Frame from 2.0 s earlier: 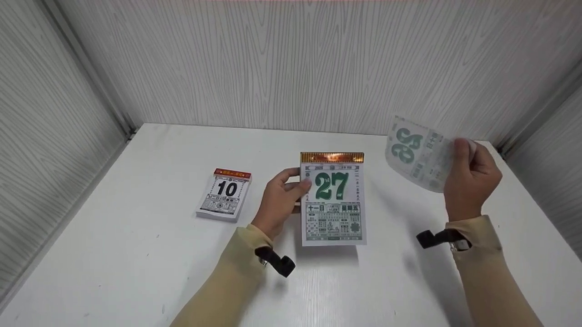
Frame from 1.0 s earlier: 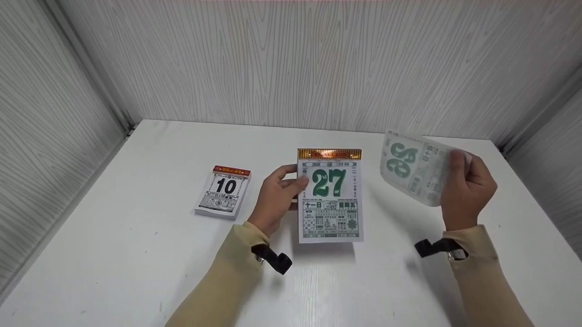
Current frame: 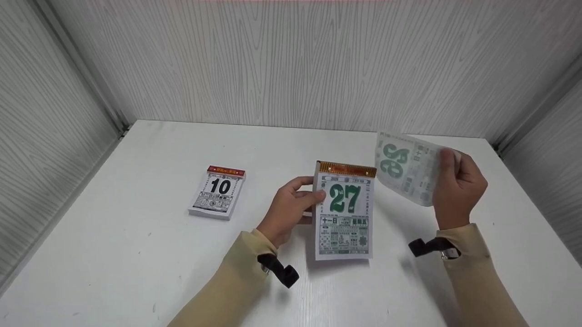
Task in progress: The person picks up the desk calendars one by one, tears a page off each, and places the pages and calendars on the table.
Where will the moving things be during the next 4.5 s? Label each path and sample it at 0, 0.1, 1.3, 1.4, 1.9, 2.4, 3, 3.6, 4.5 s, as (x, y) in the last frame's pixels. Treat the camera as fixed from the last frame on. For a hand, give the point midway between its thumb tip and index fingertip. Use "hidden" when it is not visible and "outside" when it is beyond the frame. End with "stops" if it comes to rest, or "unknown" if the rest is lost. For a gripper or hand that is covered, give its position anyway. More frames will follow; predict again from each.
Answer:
large green-print calendar with gold binding: (345, 211) (350, 216) (372, 225) (371, 225) (364, 225) (364, 224) (367, 220) stops
green 26 calendar page: (413, 169) (414, 168) (414, 169) (413, 169) (413, 169) (415, 168) (412, 168) (402, 176) (425, 211)
left hand: (319, 182) (324, 186) (343, 202) (341, 204) (336, 204) (368, 250) stops
right hand: (436, 148) (436, 148) (436, 148) (436, 148) (435, 147) (435, 148) (431, 148) (421, 152) (410, 212)

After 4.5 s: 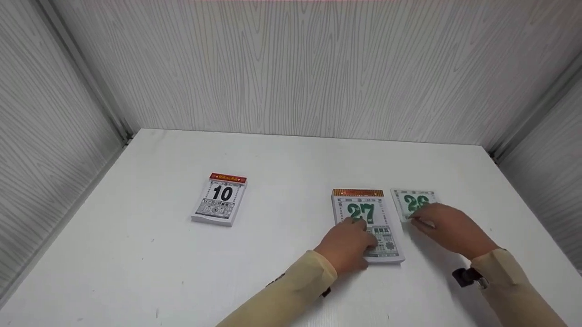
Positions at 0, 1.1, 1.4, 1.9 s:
left hand: (367, 252) (364, 241) (348, 222) (335, 214)
right hand: (408, 218) (359, 239) (360, 237) (366, 221)

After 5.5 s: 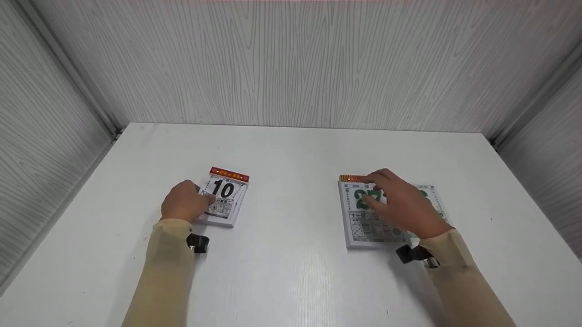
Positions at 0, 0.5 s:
small black-print calendar with red binding: (222, 196) (240, 196)
left hand: (203, 191) (224, 185)

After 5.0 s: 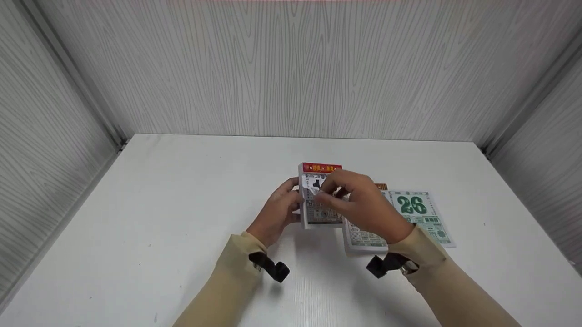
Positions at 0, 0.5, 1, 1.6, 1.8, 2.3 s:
black 10 calendar page: (319, 191) (318, 187) (315, 186) (322, 177) stops
right hand: (313, 195) (307, 193) (307, 190) (321, 170) (321, 168) (315, 163)

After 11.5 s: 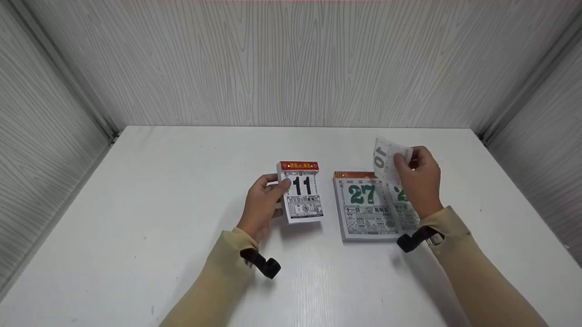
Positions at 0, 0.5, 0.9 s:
small black-print calendar with red binding: (301, 192) (280, 197) (264, 200)
black 10 calendar page: (391, 162) (384, 163) (377, 164)
left hand: (283, 173) (264, 178) (247, 181)
right hand: (395, 150) (388, 153) (380, 155)

